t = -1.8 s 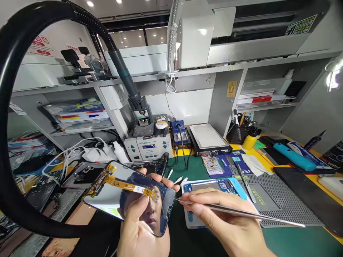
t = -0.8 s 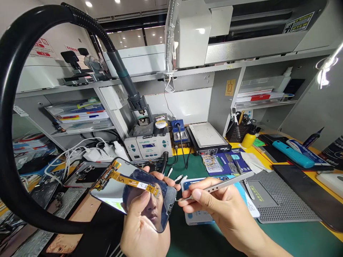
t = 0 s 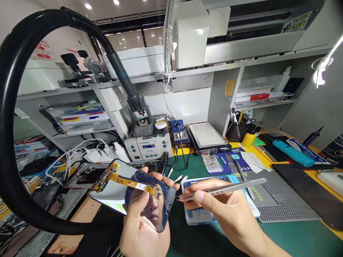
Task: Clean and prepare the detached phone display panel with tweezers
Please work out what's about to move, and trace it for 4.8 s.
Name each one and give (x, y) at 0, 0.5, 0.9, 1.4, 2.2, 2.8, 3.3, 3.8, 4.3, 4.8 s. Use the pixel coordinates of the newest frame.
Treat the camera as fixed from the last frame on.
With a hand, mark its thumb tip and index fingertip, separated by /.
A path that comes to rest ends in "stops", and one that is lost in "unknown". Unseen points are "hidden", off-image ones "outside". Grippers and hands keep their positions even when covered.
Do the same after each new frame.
metal tweezers: (222, 191) (234, 206) (225, 194) (223, 193) (222, 194) (222, 194) (227, 199) (226, 197) (227, 197) (229, 202)
right hand: (196, 193)/(193, 190) (192, 201)/(186, 199) (193, 193)/(189, 194) (194, 195)/(190, 195) (192, 197)/(190, 197) (193, 197)/(189, 198) (191, 199)/(187, 198) (191, 196)/(189, 198) (194, 197)/(190, 196) (191, 201)/(186, 201)

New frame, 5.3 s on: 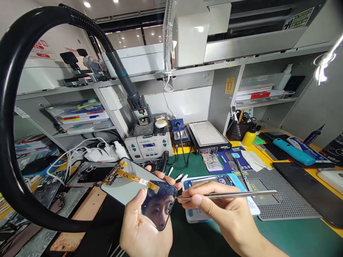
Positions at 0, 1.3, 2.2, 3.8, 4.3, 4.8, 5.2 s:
phone display panel with orange flex cable: (139, 191) (166, 188) (182, 200) (180, 200) (170, 195) (171, 192) (167, 196)
metal tweezers: (226, 196) (246, 218) (259, 245) outside outside outside (208, 234)
left hand: (142, 187)/(146, 174) (169, 180)/(178, 170) (190, 187)/(199, 192) (181, 182)/(199, 189) (156, 178)/(185, 177) (155, 177)/(183, 173) (147, 207)/(182, 226)
right hand: (192, 195)/(189, 196) (224, 215)/(219, 209) (230, 247)/(225, 233) outside/(250, 249) unknown

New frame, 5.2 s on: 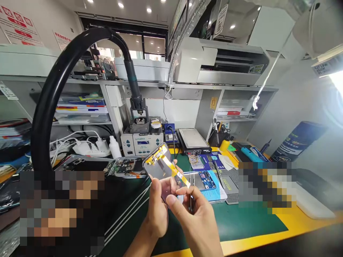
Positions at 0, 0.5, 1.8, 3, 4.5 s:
phone display panel with orange flex cable: (166, 173) (164, 177) (158, 172) stops
metal tweezers: (191, 201) (197, 200) hidden (192, 228) (192, 228)
left hand: (153, 176)/(174, 196) (151, 177)/(174, 190) (146, 165)/(169, 159) (139, 164)/(174, 164) (143, 164)/(175, 164)
right hand: (170, 195)/(177, 196) (178, 191)/(184, 205) (202, 201)/(195, 185) (189, 208)/(176, 227) (188, 211)/(177, 228)

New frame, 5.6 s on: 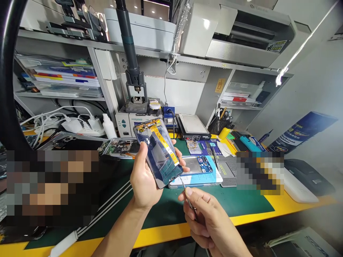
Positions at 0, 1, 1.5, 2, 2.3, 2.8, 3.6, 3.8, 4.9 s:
metal tweezers: (191, 206) (199, 194) (200, 193) (202, 193) (195, 193) (189, 210) (190, 206) (189, 205) (195, 195)
left hand: (145, 142)/(171, 140) (153, 140)/(171, 141) (154, 140)/(171, 141) (154, 140)/(172, 140) (146, 142)/(171, 140) (142, 140)/(176, 142) stops
right hand: (184, 186)/(180, 200) (194, 188)/(188, 182) (194, 188)/(189, 179) (195, 187)/(190, 180) (194, 184)/(193, 207) (185, 193)/(172, 214) (183, 190)/(175, 208) (182, 189)/(175, 207) (185, 184)/(187, 203)

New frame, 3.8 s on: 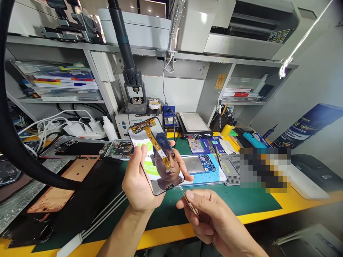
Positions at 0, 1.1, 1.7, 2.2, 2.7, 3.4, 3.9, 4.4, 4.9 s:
metal tweezers: (192, 206) (197, 195) (196, 205) (194, 204) (197, 205) (193, 204) stops
right hand: (184, 189)/(177, 208) (186, 185)/(189, 204) (186, 186)/(181, 208) (185, 186)/(180, 208) stops

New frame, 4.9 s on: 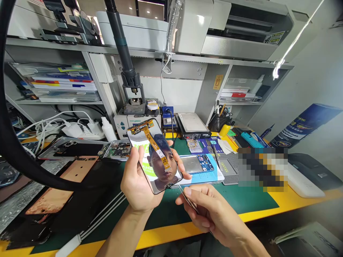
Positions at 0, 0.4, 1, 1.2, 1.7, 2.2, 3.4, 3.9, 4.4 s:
phone display panel with orange flex cable: (155, 156) (155, 155) (155, 154) (155, 153) (158, 155) (156, 154) (162, 160) stops
metal tweezers: (191, 203) (191, 203) (192, 198) (191, 196) (200, 189) (197, 192) (200, 201) (206, 204) (209, 200)
left hand: (136, 145)/(171, 143) (136, 145)/(170, 143) (143, 145)/(170, 142) (146, 146)/(170, 143) (157, 144)/(168, 143) (145, 141)/(167, 144) (168, 156)/(167, 149) (164, 155)/(165, 159) (167, 165)/(155, 145)
right hand: (182, 186)/(177, 205) (182, 187)/(177, 206) (182, 182)/(181, 201) (182, 179)/(183, 200) (188, 179)/(185, 184) (185, 180)/(183, 187) (186, 191)/(189, 207) (188, 191)/(189, 206) (193, 188)/(194, 203)

